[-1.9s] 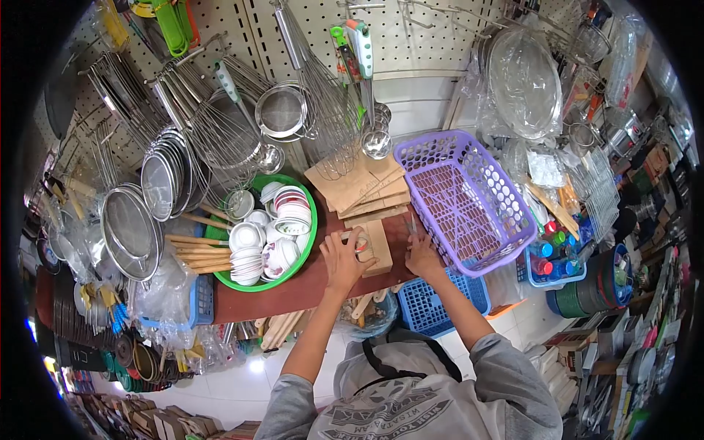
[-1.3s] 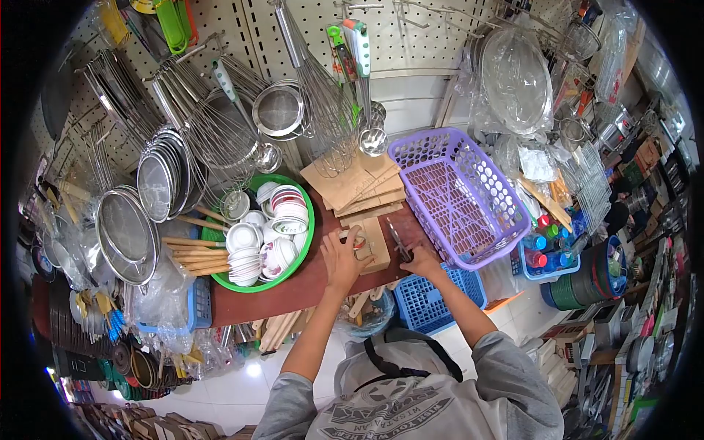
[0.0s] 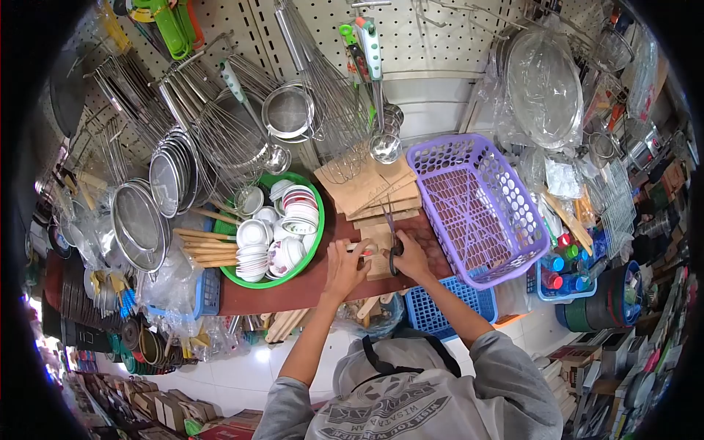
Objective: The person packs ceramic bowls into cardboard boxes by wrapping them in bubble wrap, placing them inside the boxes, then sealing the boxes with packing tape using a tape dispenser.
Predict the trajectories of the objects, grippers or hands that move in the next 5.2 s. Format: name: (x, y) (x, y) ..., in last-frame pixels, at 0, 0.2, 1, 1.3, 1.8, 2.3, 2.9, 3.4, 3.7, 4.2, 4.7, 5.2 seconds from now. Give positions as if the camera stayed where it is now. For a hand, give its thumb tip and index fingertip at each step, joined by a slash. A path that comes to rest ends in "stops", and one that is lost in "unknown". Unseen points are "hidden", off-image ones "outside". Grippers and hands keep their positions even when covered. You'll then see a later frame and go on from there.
roll of clear tape: (362, 251) (362, 250) (356, 252) (357, 252) (357, 255) (356, 253) (352, 252) (349, 250) stops
black-handled scissors: (393, 235) (393, 235) (398, 268) (394, 295) (377, 288) (374, 283) (380, 289) (412, 252) (404, 250) hidden hidden hidden
left hand: (368, 263)/(367, 240) (369, 262)/(366, 239) (365, 264)/(358, 239) (364, 265)/(358, 239) (364, 266)/(357, 241) (364, 265)/(356, 241) (361, 265)/(351, 241) (368, 264)/(352, 252) (370, 258)/(351, 253) (371, 256)/(357, 235) (373, 250)/(364, 249) (380, 251)/(366, 249)
right hand: (383, 252)/(398, 242) (383, 252)/(398, 243) (395, 276)/(396, 284) (392, 297)/(397, 313) (372, 288)/(376, 302) (370, 284)/(375, 298) (375, 294)/(379, 301) (409, 271)/(420, 261) (405, 269)/(413, 251) (387, 243)/(397, 242) (385, 246)/(395, 241) (383, 248)/(394, 241)

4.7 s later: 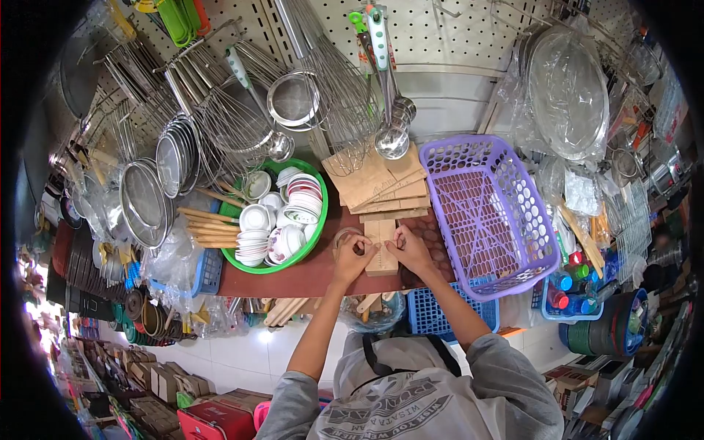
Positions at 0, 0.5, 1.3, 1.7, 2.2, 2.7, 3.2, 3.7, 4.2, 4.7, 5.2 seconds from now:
left hand: (374, 247)/(366, 245) (381, 248)/(367, 245) (378, 249)/(367, 246) (380, 252)/(367, 246) (385, 259)/(367, 246) (386, 266)/(371, 248) (386, 269)/(380, 253) (381, 266)/(371, 251) (300, 277)/(290, 267) (184, 305)/(174, 298) (179, 283)/(165, 270)
right hand: (386, 244)/(398, 240) (384, 246)/(397, 240) (383, 249)/(396, 238) (384, 249)/(397, 239) (383, 249)/(395, 240) (386, 250)/(397, 238) (386, 254)/(396, 239) (393, 257)/(398, 248) (317, 274)/(314, 265) (200, 295)/(184, 283) (187, 263)/(177, 259)

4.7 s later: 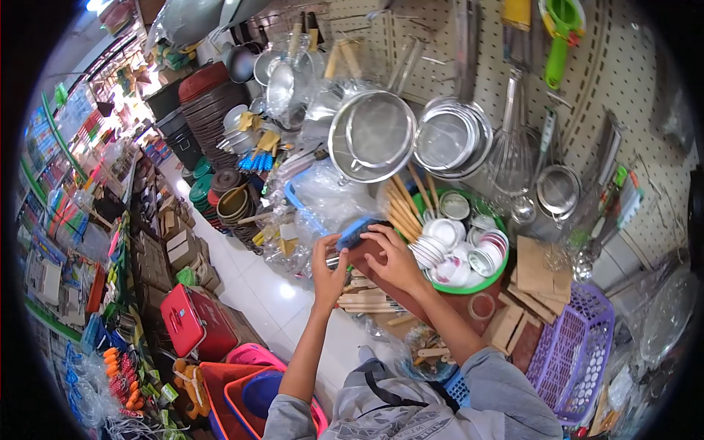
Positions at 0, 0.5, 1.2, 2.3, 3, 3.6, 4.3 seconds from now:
sheet of bubble wrap: (333, 201) (333, 192) (335, 192) (361, 218) (400, 266) (456, 297) (498, 304)
left hand: (345, 250)/(339, 237) (341, 224)/(337, 203) (343, 215)/(339, 193) (340, 221)/(332, 223) (389, 278)/(390, 266) (451, 315)/(448, 306) (489, 321)/(495, 317)
right hand: (370, 257)/(366, 236) (361, 215)/(354, 203) (355, 209)/(355, 200) (402, 209)/(392, 213) (429, 299)/(424, 284) (483, 313)/(479, 309) (528, 342)/(530, 338)

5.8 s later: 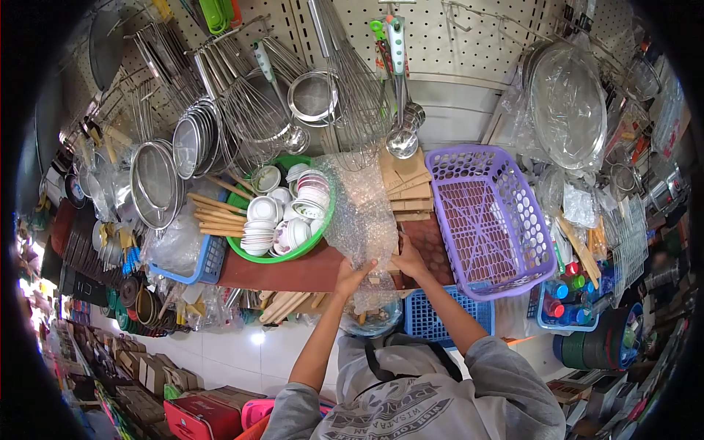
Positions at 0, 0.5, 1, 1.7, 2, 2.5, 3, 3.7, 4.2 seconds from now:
small brown cardboard box: (382, 244) (382, 252) (392, 252) (412, 245) (392, 277) (390, 277) (389, 271) (382, 274) (379, 273)
sheet of bubble wrap: (361, 225) (359, 230) (361, 234) (364, 224) (365, 204) (371, 204) (375, 212) stops
left hand: (376, 262)/(368, 251) (377, 276)/(365, 260) (362, 274)/(358, 262) (369, 258)/(366, 251) (375, 252)/(375, 244) (368, 246)/(366, 240) (354, 277)/(350, 262) (353, 292)/(351, 275) (351, 295)/(349, 276)
right hand: (386, 254)/(400, 232) (385, 266)/(398, 233) (393, 259)/(409, 232) (413, 254)/(428, 207) (397, 287)/(381, 239) (395, 284)/(374, 250) (394, 277)/(384, 247) (386, 278)/(366, 259) (384, 277)/(364, 259)

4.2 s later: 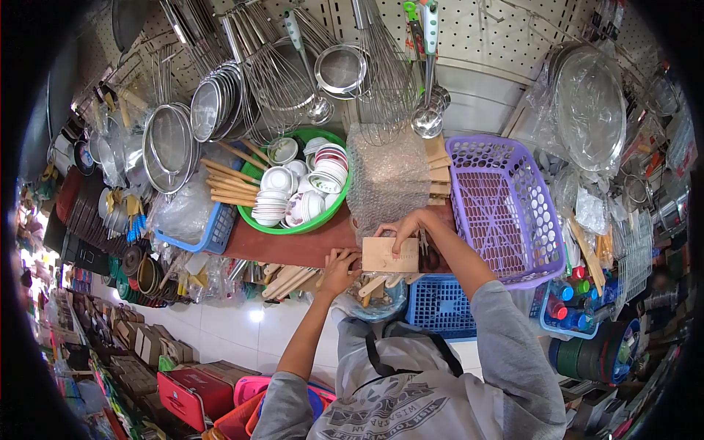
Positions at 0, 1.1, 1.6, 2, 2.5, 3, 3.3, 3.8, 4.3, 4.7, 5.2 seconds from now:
sheet of bubble wrap: (388, 192) (385, 193) (383, 199) (381, 202) (377, 212) (376, 221) (376, 226) (375, 224) (375, 226) (374, 226) (379, 229)
left hand: (360, 274)/(360, 255) (372, 279)/(370, 240) (371, 284)/(369, 238) (372, 285)/(366, 240) (374, 282)/(363, 245) (370, 270)/(356, 245) (368, 261)/(366, 243) (384, 281)/(378, 244) (380, 283)/(376, 246) (378, 280)/(373, 242) (387, 277)/(380, 237)
right hand: (395, 258)/(376, 239) (393, 259)/(379, 239) (399, 252)/(392, 243) (399, 286)/(396, 242) (401, 280)/(392, 241) (398, 277)/(392, 241) (394, 266)/(390, 239) (392, 258)/(389, 240) (395, 223)/(404, 216) (405, 221)/(406, 219) (411, 236)/(410, 235)

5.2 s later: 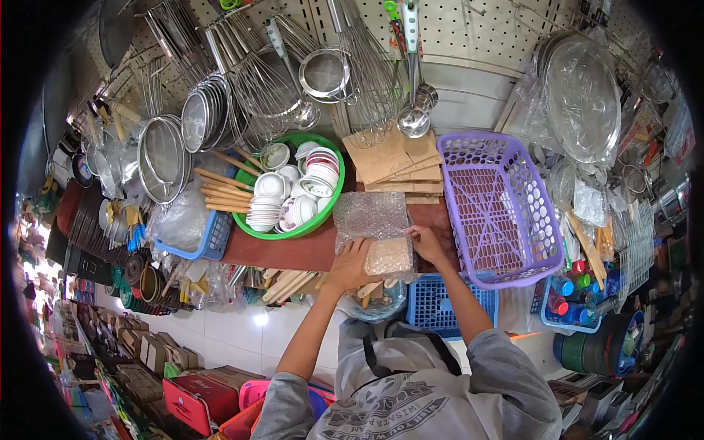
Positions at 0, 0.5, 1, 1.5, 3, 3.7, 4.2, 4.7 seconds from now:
sheet of bubble wrap: (373, 231) (377, 232) (378, 236) (377, 244) (378, 244) (380, 251) (375, 250) (380, 253)
left hand: (382, 279)/(372, 239) (381, 277)/(372, 237) (382, 272)/(372, 235) (375, 279)/(373, 242) (362, 274)/(374, 236) stops
right hand: (406, 236)/(405, 235) (392, 279)/(386, 248) (389, 280)/(382, 249) (389, 275)/(383, 247) (383, 257)/(388, 234) (396, 234)/(398, 225) (390, 229)/(389, 226) (387, 238)/(382, 240)

